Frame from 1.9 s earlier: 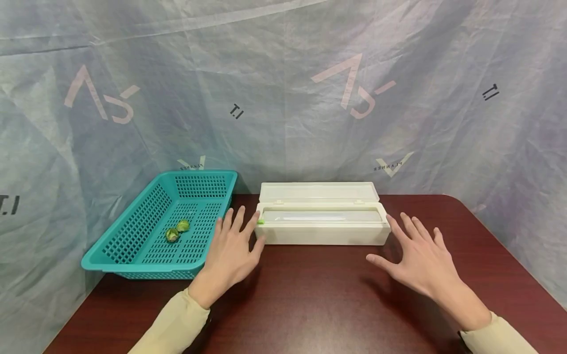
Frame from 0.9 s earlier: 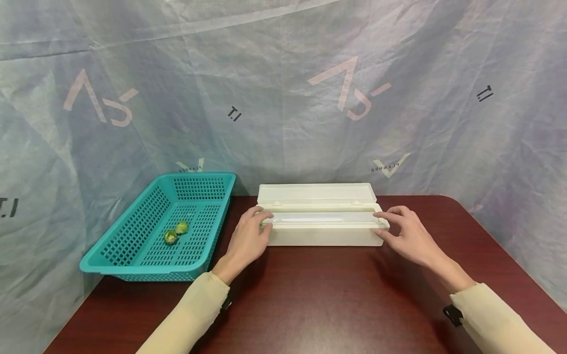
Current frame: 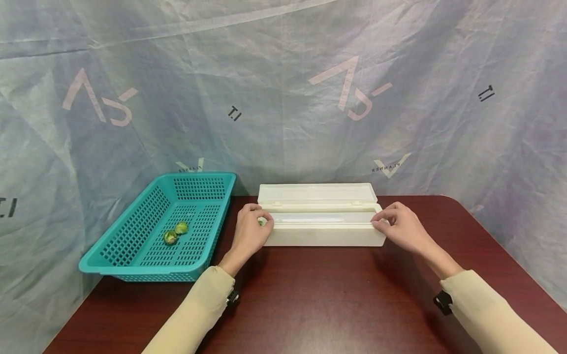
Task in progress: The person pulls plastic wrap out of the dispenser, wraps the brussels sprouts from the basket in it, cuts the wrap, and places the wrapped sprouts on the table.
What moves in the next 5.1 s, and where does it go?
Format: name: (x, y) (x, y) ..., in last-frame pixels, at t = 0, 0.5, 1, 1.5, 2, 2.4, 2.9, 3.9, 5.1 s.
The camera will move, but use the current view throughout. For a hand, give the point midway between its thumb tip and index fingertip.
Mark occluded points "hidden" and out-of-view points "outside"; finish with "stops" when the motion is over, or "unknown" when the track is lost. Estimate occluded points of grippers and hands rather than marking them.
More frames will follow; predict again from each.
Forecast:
clear plastic wrap sheet: (321, 219) (321, 217) (321, 215) (320, 215) (320, 216) (321, 215) (321, 212) (322, 207) (322, 199)
left hand: (272, 222) (273, 218) (273, 216) (273, 213) (272, 213) (271, 212) (269, 207) (267, 196) (265, 182)
right hand: (374, 224) (376, 216) (373, 209) (371, 213) (373, 216) (374, 214) (375, 209) (378, 199) (385, 181)

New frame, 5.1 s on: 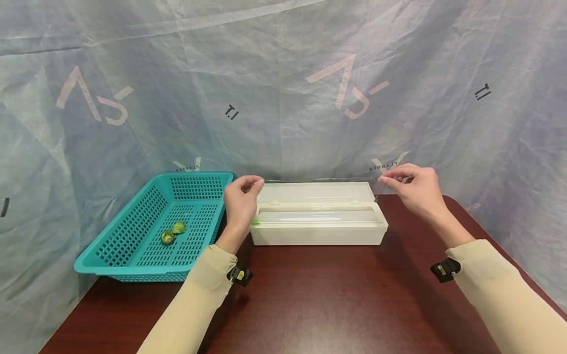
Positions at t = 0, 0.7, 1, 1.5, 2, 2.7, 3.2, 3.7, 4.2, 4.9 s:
clear plastic wrap sheet: (320, 198) (321, 192) (321, 191) (322, 188) (322, 187) (324, 189) (327, 193) (329, 206) (330, 229) (326, 255)
left hand: (263, 180) (260, 170) (259, 167) (257, 162) (256, 160) (254, 163) (252, 172) (251, 194) (252, 235) (256, 279)
right hand: (383, 179) (388, 171) (392, 167) (400, 163) (406, 163) (416, 168) (423, 178) (428, 206) (430, 245) (419, 279)

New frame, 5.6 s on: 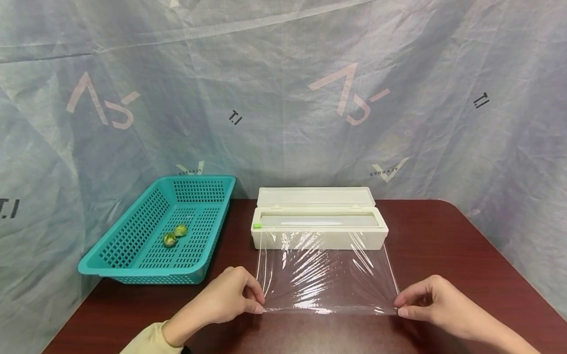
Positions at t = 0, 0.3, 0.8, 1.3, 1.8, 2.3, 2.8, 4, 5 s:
left hand: (263, 312) (261, 319) (260, 323) (269, 301) (265, 301) (267, 299) (266, 300) (249, 240) (188, 198)
right hand: (401, 312) (400, 322) (396, 326) (385, 303) (384, 306) (383, 301) (382, 299) (383, 295) (381, 292)

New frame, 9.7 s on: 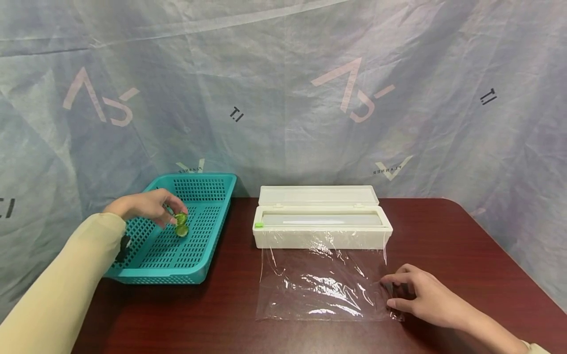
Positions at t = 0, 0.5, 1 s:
green brussels sprout: (180, 219) (184, 210) (189, 204)
left hand: (182, 219) (184, 208) (190, 203)

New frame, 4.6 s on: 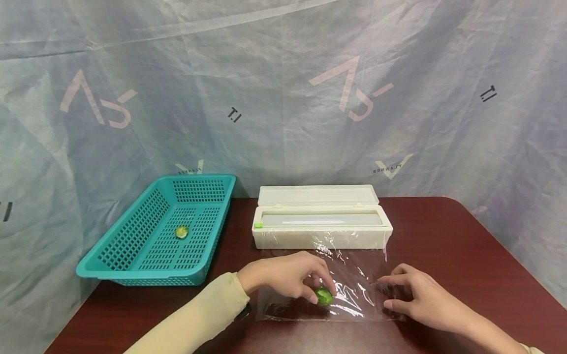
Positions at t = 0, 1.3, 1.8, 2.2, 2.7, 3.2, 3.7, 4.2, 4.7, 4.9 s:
left hand: (326, 300) (331, 303) (331, 301) (313, 301) (269, 323) (268, 318) (267, 310) (268, 309) (269, 305) (269, 303)
right hand: (382, 296) (381, 299) (381, 307) (386, 321) (390, 320) (391, 312) (391, 305) (390, 302) stops

